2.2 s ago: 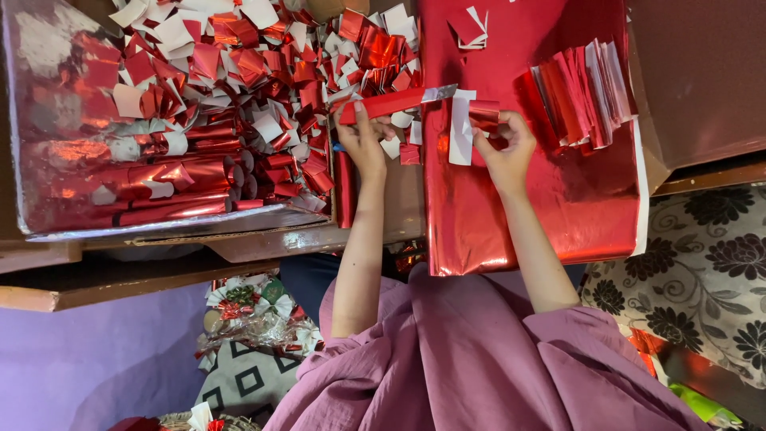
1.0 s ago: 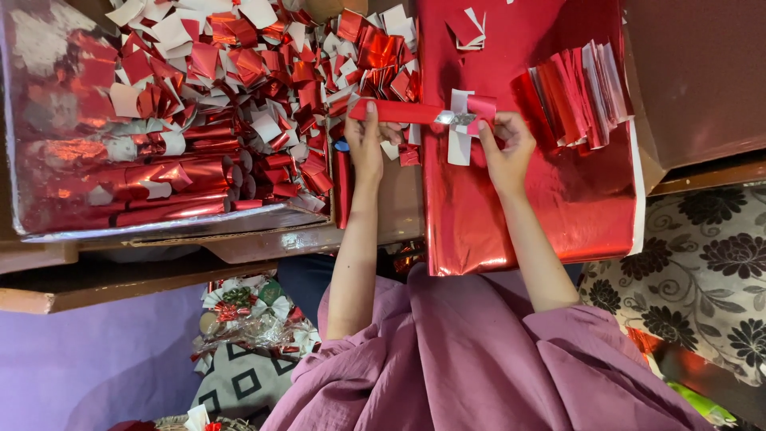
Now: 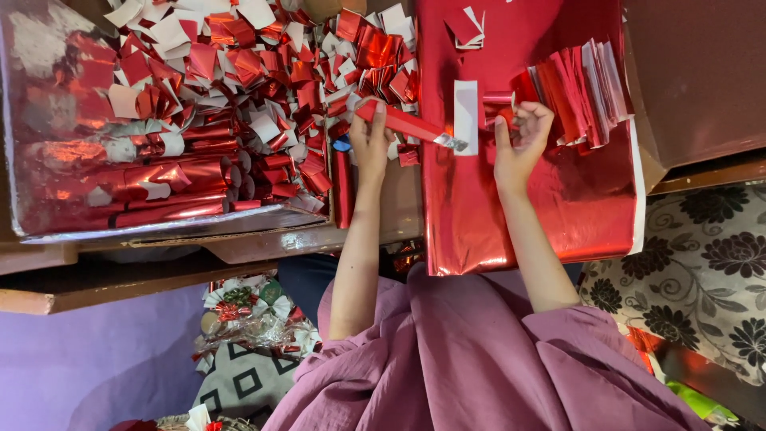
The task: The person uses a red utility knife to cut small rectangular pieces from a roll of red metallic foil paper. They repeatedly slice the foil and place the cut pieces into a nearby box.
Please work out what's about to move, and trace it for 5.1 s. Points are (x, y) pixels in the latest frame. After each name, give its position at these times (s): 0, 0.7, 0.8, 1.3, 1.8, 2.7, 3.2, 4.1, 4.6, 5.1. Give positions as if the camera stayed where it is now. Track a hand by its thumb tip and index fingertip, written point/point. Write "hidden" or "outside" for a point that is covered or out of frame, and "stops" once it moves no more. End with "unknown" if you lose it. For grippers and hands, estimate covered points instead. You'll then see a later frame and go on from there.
red utility knife: (410, 125) (396, 105) (401, 110) (404, 114) (404, 115) (404, 117) (400, 116) (398, 114) (387, 111) (382, 119)
small red foil piece: (498, 105) (464, 121) (466, 124) (463, 125) (465, 125) (464, 125) (460, 124) stops
white-backed foil strip: (466, 117) (453, 72) stops
left hand: (379, 106)/(380, 101) (353, 104)/(358, 98) (355, 105)/(361, 100) (368, 105)/(372, 103) (367, 106)/(372, 101) (367, 106)/(372, 101) (366, 105)/(367, 104) (362, 106)/(360, 101) (348, 110)/(352, 106) (338, 118)/(348, 116)
right hand: (503, 115)/(528, 107) (468, 129)/(490, 113) (468, 132)/(487, 115) (461, 135)/(471, 121) (464, 133)/(475, 120) (463, 135)/(474, 120) (462, 135)/(468, 123) (465, 137)/(454, 129) (465, 136)/(456, 115) (466, 138)/(452, 116)

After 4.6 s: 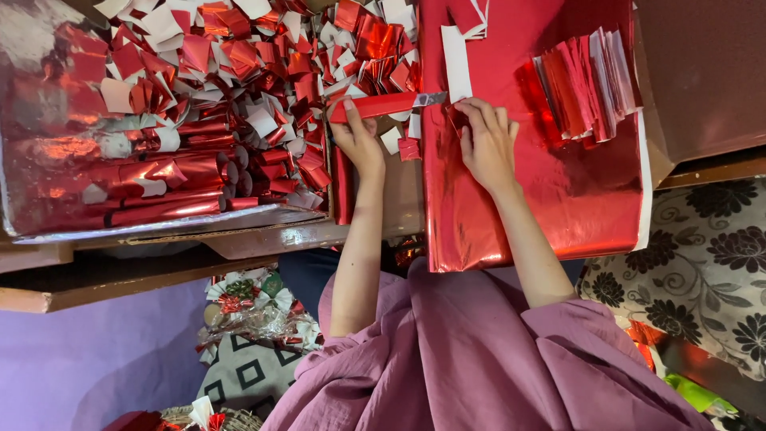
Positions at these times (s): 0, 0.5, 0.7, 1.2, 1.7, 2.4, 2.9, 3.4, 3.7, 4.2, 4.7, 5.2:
left hand: (347, 103)/(351, 99) (337, 112)/(347, 109) (339, 110)/(349, 107) (342, 108)/(351, 107) (339, 108)/(349, 106) (338, 108)/(350, 105) (335, 109)/(348, 107) (339, 105)/(350, 102) (401, 102)/(362, 90) (383, 94)/(349, 86) (372, 96)/(341, 90) (387, 97)/(356, 88)

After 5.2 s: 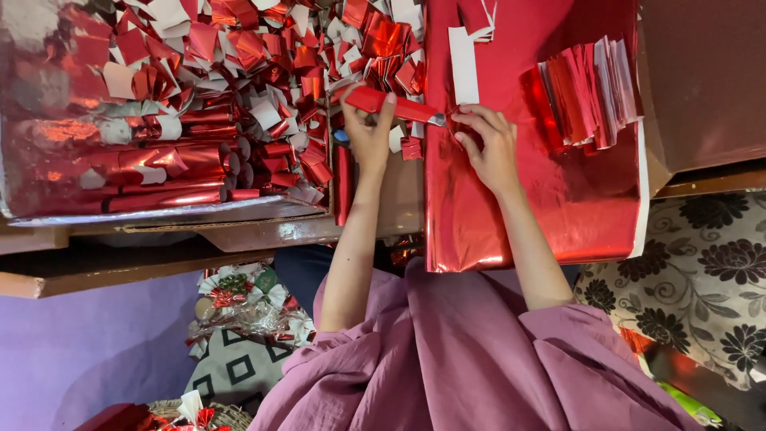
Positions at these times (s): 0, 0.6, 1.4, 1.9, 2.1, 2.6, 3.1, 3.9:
left hand: (393, 95)/(362, 84) (402, 100)/(376, 92) (398, 98)/(375, 95) (399, 99)/(381, 102) (392, 93)/(374, 97) (396, 97)/(382, 104) (397, 102)/(384, 107) (400, 98)/(391, 114)

